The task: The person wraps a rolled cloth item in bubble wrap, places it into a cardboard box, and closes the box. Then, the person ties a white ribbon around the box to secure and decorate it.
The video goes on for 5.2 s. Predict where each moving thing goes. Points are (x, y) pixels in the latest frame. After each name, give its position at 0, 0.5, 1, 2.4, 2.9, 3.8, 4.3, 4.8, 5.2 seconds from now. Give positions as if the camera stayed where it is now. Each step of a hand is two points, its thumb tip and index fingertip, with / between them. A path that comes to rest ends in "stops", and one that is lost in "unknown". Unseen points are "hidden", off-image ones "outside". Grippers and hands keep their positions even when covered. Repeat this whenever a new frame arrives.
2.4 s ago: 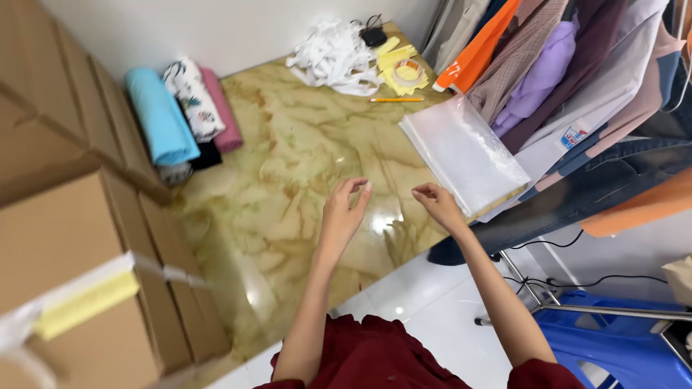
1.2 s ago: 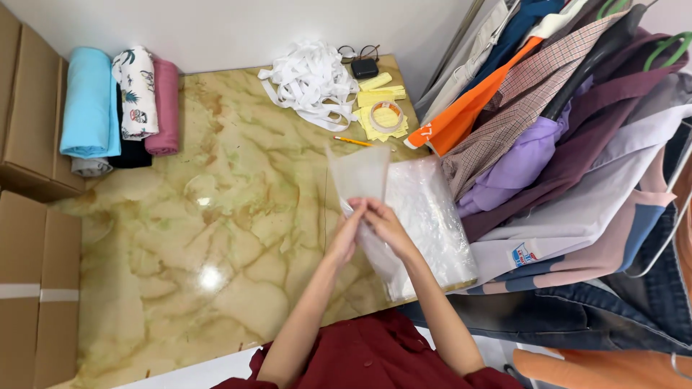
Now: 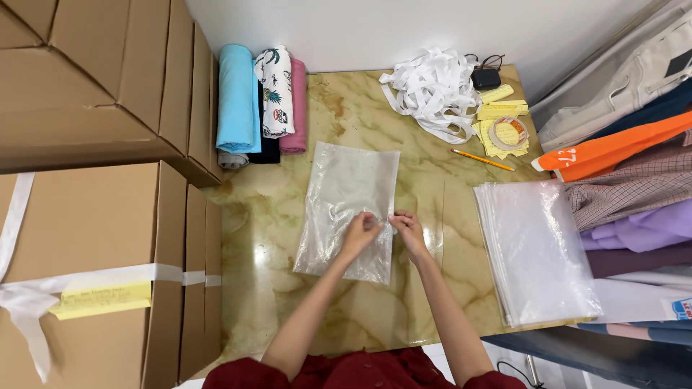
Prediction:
clear plastic zip bag: (347, 212) (358, 216) (358, 219) (349, 224) (345, 227) (350, 233) (339, 229) (340, 237) (341, 238)
rolled white printed cloth: (275, 92) (275, 92) (275, 92) (275, 92) (286, 81) (446, 216) (473, 252) (463, 250) (449, 249)
left hand: (384, 224)/(375, 215) (392, 209)/(393, 212) (282, 214)/(283, 214) (328, 138)/(320, 119) (302, 114)/(276, 100) (430, 209)/(428, 222) (428, 233)/(415, 226) (402, 240)/(403, 246) (404, 240)/(406, 245)
right hand: (388, 216)/(389, 218) (385, 222)/(390, 223) (433, 212)/(434, 212) (417, 172)/(416, 169) (420, 167)/(418, 165) (443, 201)/(430, 209) (452, 245)/(463, 247) (447, 243)/(452, 244) (439, 240)/(436, 242)

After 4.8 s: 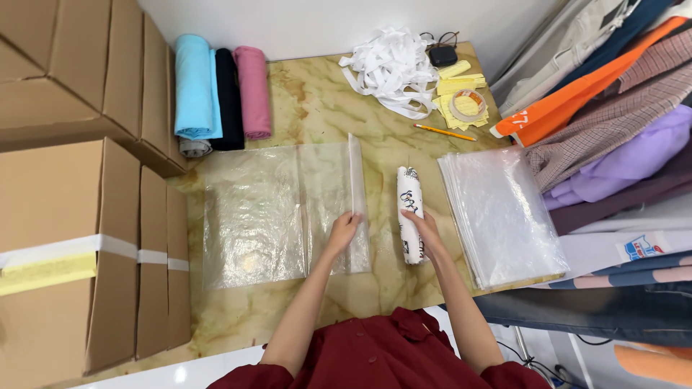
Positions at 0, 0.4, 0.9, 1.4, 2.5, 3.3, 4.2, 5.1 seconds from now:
rolled white printed cloth: (410, 214) (396, 213) (375, 205) (374, 205) (372, 206) (371, 212) (397, 207) (381, 177)
left hand: (358, 214)/(361, 221) (361, 215)/(364, 220) (351, 199)/(356, 201) (354, 198)/(358, 197) (355, 200)/(359, 197) (359, 210)/(360, 208) (356, 211)/(354, 212) (364, 207)/(366, 211)
right hand: (396, 209)/(404, 212) (387, 207)/(388, 211) (357, 199)/(369, 200) (352, 202)/(365, 202) (355, 204)/(363, 204) (353, 210)/(361, 208) (376, 208)/(394, 202) (374, 163)/(371, 173)

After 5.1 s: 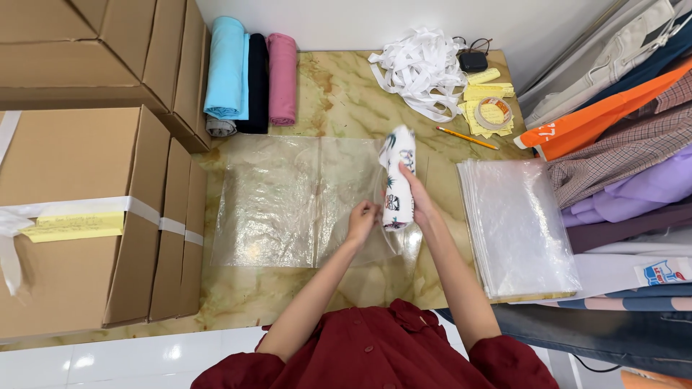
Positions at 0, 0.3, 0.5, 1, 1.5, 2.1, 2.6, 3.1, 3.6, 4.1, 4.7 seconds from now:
clear plastic zip bag: (317, 201) (310, 202) (309, 202) (300, 200) (304, 208) (301, 207) (295, 208) (300, 214) (303, 222) (300, 220) (308, 215)
rolled white printed cloth: (399, 178) (396, 195) (377, 191) (362, 201) (335, 193) (306, 206) (277, 210) (271, 215) (273, 221) (255, 218) (253, 214)
left hand: (378, 206)/(380, 211) (364, 197)/(367, 202) (379, 203)/(375, 209) (356, 189)/(345, 179) (382, 179)/(378, 185) (294, 207)/(286, 194) (339, 210)/(335, 192) (313, 227)/(312, 212) (301, 243)/(291, 222) (284, 229)/(271, 216) (283, 219)/(262, 208)
right hand: (394, 164)/(389, 173) (382, 182)/(401, 184) (369, 189)/(393, 188) (349, 207)/(353, 196) (353, 199)/(352, 198) (288, 199)/(307, 199) (295, 204)/(303, 190) (352, 204)/(350, 202) (391, 196)/(386, 205) (382, 226)/(388, 227) (393, 209)/(401, 214)

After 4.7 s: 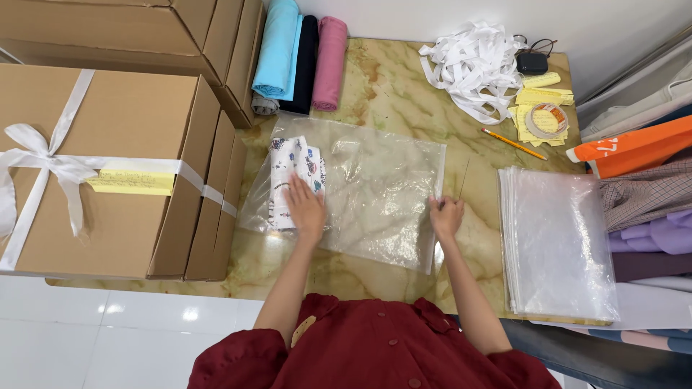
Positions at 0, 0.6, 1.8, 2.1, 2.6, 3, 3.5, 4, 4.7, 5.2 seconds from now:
clear plastic zip bag: (346, 190) (344, 191) (364, 183) (361, 188) (359, 194) (369, 183) (402, 178) (420, 101) (385, 204) (384, 207)
rolled white printed cloth: (294, 182) (280, 186) (302, 174) (298, 179) (297, 187) (316, 162) (388, 184) (401, 90) (376, 185) (377, 191)
left hand: (322, 190)/(303, 177) (300, 201)/(290, 188) (329, 175)/(321, 156) (327, 209)/(314, 211) (337, 227)/(337, 235) (300, 181)/(302, 184) (327, 126)/(330, 130) (324, 91)/(323, 94) (324, 199)/(318, 204) (345, 200)/(347, 196)
right hand: (431, 197)/(438, 203) (431, 206)/(440, 211) (438, 185)/(451, 178) (374, 148)/(375, 140) (378, 141)/(381, 137) (421, 118)/(423, 117) (528, 148)/(526, 150) (537, 116)/(537, 118) (447, 218)/(449, 224) (429, 221)/(437, 202)

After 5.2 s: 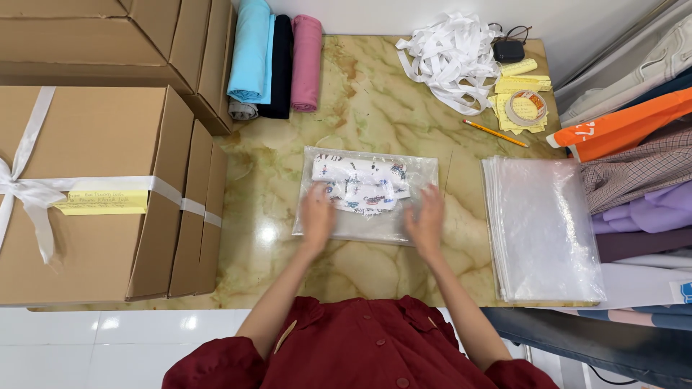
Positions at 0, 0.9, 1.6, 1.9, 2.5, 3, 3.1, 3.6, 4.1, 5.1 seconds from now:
clear plastic zip bag: (368, 197) (369, 197) (362, 198) (346, 196) (287, 194) (257, 184) stops
rolled white printed cloth: (360, 182) (361, 180) (354, 177) (331, 181) (263, 204) (241, 204) stops
left hand: (329, 193)/(331, 188) (339, 204)/(334, 185) (361, 183)/(360, 148) (339, 179)/(320, 166) (258, 200)/(233, 189) (73, 92)/(25, 51) (18, 40)/outside outside outside (364, 80)/(393, 73)
right hand: (412, 208)/(418, 189) (409, 207)/(417, 188) (431, 174)/(439, 162) (440, 170)/(446, 162) (372, 154)/(377, 144) (293, 20)/outside outside outside outside (530, 143)/(509, 126)

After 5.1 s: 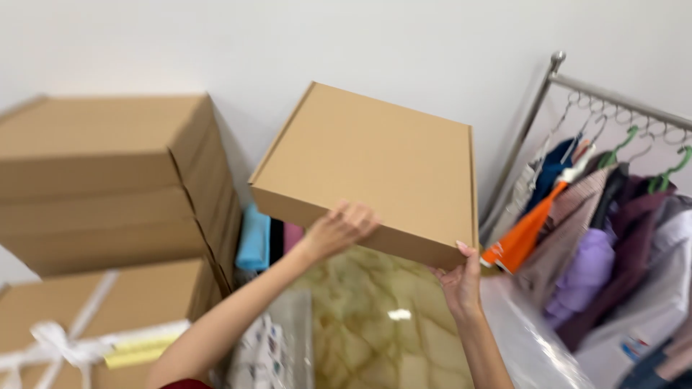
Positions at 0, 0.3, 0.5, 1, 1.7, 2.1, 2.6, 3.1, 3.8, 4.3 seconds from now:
brown cardboard box with hinged lid: (370, 176) (404, 250) (390, 275) (390, 290) (384, 279) (392, 270) (396, 249) (380, 224) stops
left hand: (362, 226)/(378, 219) (336, 294)/(345, 264) (339, 333)/(340, 304) (350, 354)/(350, 319) (363, 358)/(361, 314) (344, 322)/(355, 300) (342, 200)/(335, 181) (323, 131)/(295, 120) (302, 196)/(301, 191) (273, 347)/(266, 345)
right hand: (464, 245)/(451, 240) (491, 298)/(480, 298) (477, 309)/(470, 312) (472, 300)/(469, 307) (455, 295)/(451, 309) (481, 276)/(479, 285) (475, 178)/(467, 191) (436, 128)/(427, 130) (435, 161)/(428, 158) (380, 271)/(377, 266)

